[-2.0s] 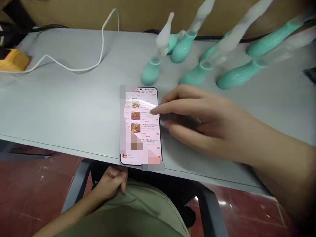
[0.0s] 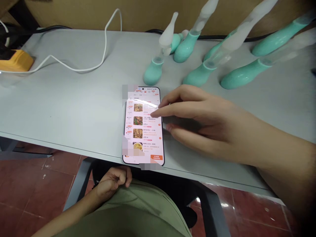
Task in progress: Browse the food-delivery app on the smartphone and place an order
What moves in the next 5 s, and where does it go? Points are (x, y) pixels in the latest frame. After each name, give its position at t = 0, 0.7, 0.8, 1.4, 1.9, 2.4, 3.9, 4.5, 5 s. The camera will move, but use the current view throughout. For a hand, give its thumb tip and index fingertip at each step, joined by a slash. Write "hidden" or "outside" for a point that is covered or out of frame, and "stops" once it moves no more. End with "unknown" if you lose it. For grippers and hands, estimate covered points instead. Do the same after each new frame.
right hand: (170, 128)/(149, 120) (170, 127)/(148, 119) (170, 128)/(149, 118) (171, 127)/(149, 120) (169, 130)/(149, 124) (173, 126)/(150, 118) (170, 160)/(136, 159) (170, 128)/(147, 122) (170, 127)/(146, 122)

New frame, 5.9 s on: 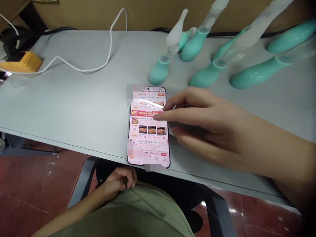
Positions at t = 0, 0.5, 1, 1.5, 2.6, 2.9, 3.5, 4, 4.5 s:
right hand: (176, 130)/(153, 122) (179, 126)/(156, 124) (176, 130)/(150, 128) (178, 133)/(153, 134) (178, 129)/(151, 125) (178, 131)/(153, 133) (177, 135)/(149, 129) (178, 134)/(155, 136) (179, 131)/(153, 129)

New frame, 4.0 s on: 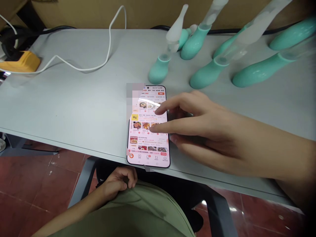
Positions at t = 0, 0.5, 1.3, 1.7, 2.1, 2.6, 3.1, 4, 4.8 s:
left hand: (128, 187)/(128, 189) (128, 186)/(130, 188) (128, 186)/(129, 188) (127, 186)/(128, 188) (128, 186)/(129, 187) (128, 186)/(128, 188) (128, 186)/(130, 188) (138, 185)/(131, 193) (130, 171)/(124, 192)
right hand: (178, 134)/(154, 136) (179, 131)/(152, 129) (178, 134)/(156, 138) (180, 128)/(158, 131) (175, 133)/(149, 132) (179, 131)/(153, 126) (175, 130)/(150, 121) (177, 130)/(155, 123) (179, 130)/(156, 130)

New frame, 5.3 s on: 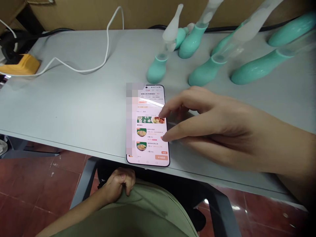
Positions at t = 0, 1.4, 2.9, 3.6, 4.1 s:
left hand: (126, 172)/(127, 195) (134, 171)/(140, 183) (142, 185)/(142, 184) (140, 178)/(135, 179) (140, 176)/(136, 180)
right hand: (182, 130)/(167, 144) (172, 122)/(153, 105) (174, 118)/(155, 102) (183, 162)/(144, 165) (180, 161)/(143, 161)

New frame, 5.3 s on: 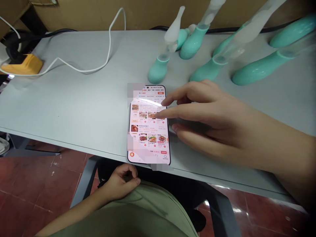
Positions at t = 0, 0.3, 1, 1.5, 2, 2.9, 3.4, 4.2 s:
left hand: (139, 178)/(134, 178) (134, 176)/(133, 175) (116, 167)/(116, 168) (115, 171)/(116, 172) (115, 176)/(115, 176) (115, 176)/(114, 177) (115, 177)/(115, 177) (116, 175)/(115, 175)

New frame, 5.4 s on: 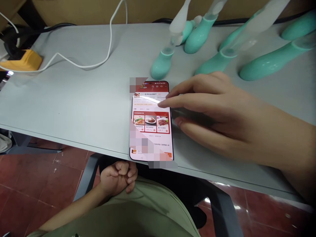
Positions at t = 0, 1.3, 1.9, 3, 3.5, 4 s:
right hand: (180, 119)/(159, 110) (181, 120)/(161, 116) (181, 122)/(162, 122) (181, 123)/(160, 120) (180, 122)/(159, 120) (180, 123)/(159, 124)

